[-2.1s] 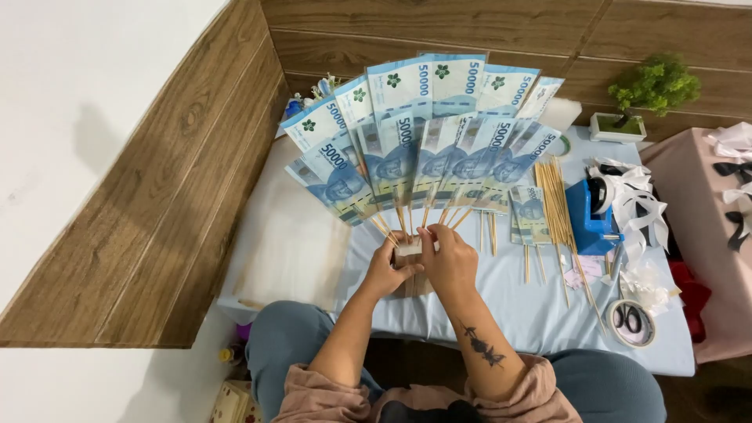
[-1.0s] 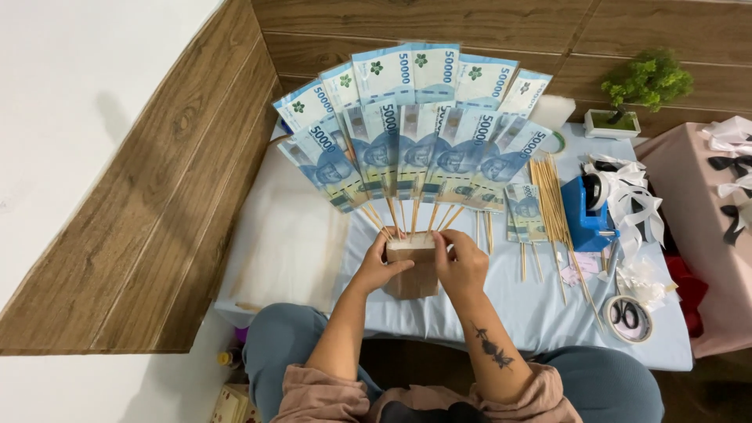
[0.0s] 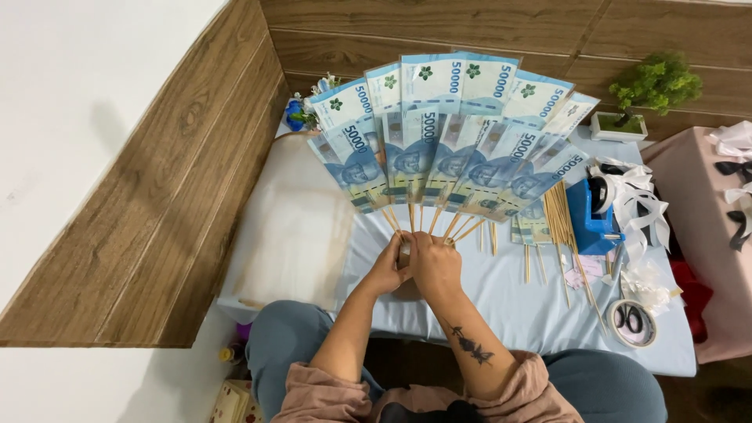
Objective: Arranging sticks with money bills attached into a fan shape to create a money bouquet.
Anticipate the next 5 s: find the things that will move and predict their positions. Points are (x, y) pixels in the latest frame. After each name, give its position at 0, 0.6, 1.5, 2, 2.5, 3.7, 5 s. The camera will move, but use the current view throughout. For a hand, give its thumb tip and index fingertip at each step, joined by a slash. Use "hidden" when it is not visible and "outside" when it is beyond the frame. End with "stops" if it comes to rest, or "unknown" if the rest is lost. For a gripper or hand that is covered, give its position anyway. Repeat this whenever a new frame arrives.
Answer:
blue banknote on wooden sticks: (410, 155) (414, 161) (429, 150) (449, 119) (432, 113) (405, 142) (396, 160)
right hand: (411, 238)/(419, 240) (416, 238)/(417, 238) (423, 231)/(421, 228) (418, 225)/(422, 223) (422, 226)/(424, 228) (418, 241)/(419, 241) (415, 238)/(418, 238)

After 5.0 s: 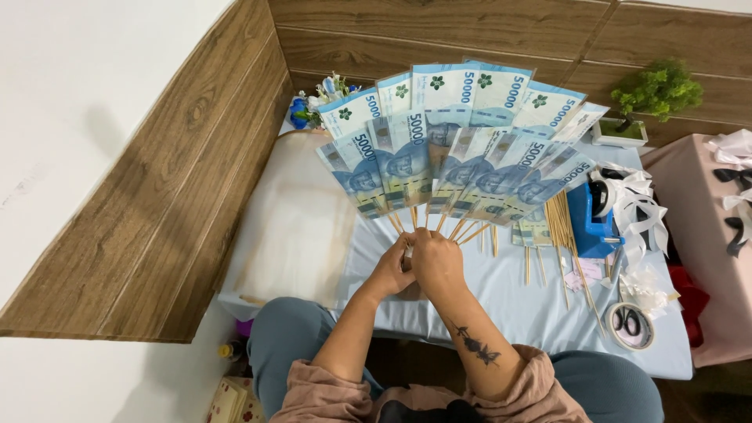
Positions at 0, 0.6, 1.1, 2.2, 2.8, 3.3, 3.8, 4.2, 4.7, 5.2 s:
blue banknote on wooden sticks: (461, 172) (461, 172) (461, 172) (446, 165) (459, 159) (462, 154) (474, 126) (473, 126) (489, 120) (455, 105)
right hand: (419, 239)/(421, 239) (425, 243)/(423, 244) (420, 242)/(423, 248) (426, 240)/(432, 239) (432, 246)/(435, 239) (433, 239)/(435, 238) (434, 231)/(436, 230) (429, 245)/(433, 243) (434, 233)/(439, 233) (433, 232)/(436, 229)

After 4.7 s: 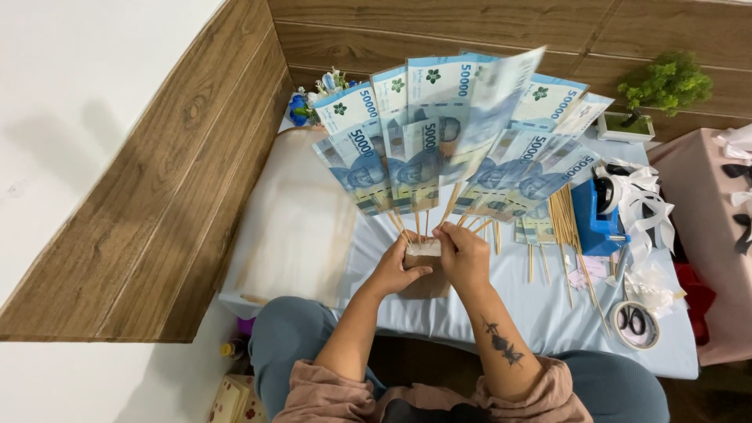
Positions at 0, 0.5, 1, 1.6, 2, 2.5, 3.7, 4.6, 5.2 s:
blue banknote on wooden sticks: (490, 116) (456, 101) (458, 107) (449, 130) (448, 129) (446, 151) (453, 156) (449, 164) (449, 166)

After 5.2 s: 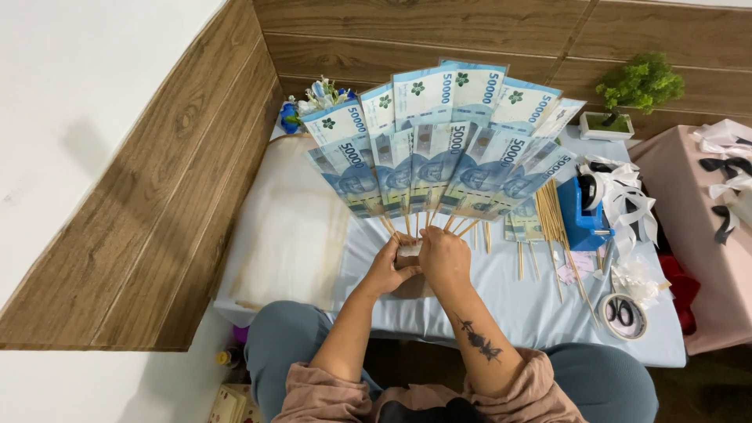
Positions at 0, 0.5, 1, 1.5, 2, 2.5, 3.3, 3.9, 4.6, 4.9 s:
money bouquet with cardboard-wrapped foam base: (410, 271) (410, 271) (412, 270) (427, 253) (435, 257) (434, 260) (436, 262) (429, 265) (427, 270) (421, 272)
blue banknote on wooden sticks: (438, 167) (429, 172) (438, 166) (438, 150) stops
left hand: (423, 271)/(412, 248) (424, 269)/(412, 245) (425, 269)/(413, 245) (423, 243)/(406, 224) (432, 246)/(414, 223) (435, 253)/(414, 224) (438, 261)/(417, 227) (436, 259)/(421, 232) (432, 276)/(402, 218) (433, 275)/(414, 244)
right hand: (423, 233)/(428, 235) (419, 238)/(429, 236) (428, 226)/(433, 228) (458, 273)/(461, 281) (451, 279)/(451, 280) (447, 283)/(448, 285) (449, 286)/(447, 282) (430, 289)/(429, 301) (431, 284)/(442, 255) (432, 296)/(441, 261)

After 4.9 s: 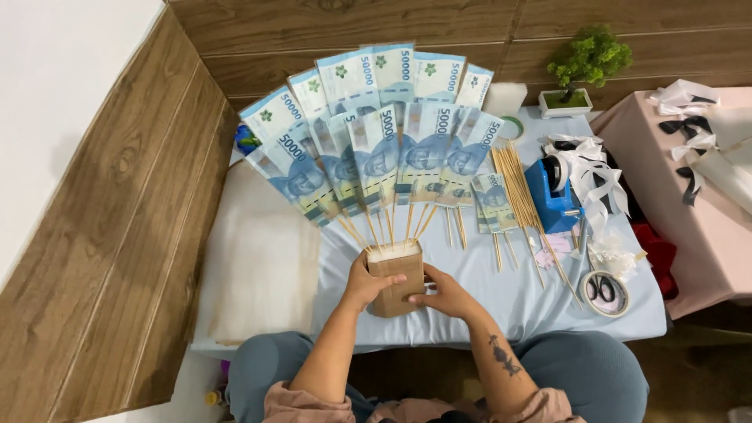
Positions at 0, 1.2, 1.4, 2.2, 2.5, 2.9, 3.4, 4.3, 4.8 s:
blue banknote on wooden sticks: (443, 204) (443, 204) (443, 204) (443, 204) (442, 213) (518, 191) (300, 188) (301, 184) (299, 190)
right hand: (411, 303)/(415, 265) (468, 250)/(467, 244) (470, 249)/(470, 243) (451, 248)/(453, 241) (461, 249)/(458, 245) (471, 221)/(472, 225) (379, 240)/(380, 238) stops

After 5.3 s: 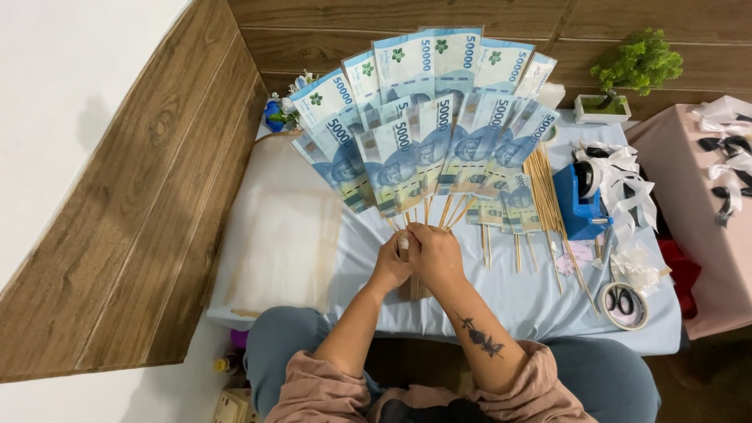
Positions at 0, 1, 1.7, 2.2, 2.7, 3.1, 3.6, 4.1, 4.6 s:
blue banknote on wooden sticks: (394, 167) (387, 184) (394, 192) (389, 194) stops
left hand: (424, 257)/(415, 243) (426, 258)/(419, 245) (427, 253)/(415, 247) (418, 242)/(417, 250) (424, 254)/(413, 253) (427, 256)/(415, 246) (424, 254)/(415, 250) (427, 258)/(419, 242) (429, 262)/(418, 238)

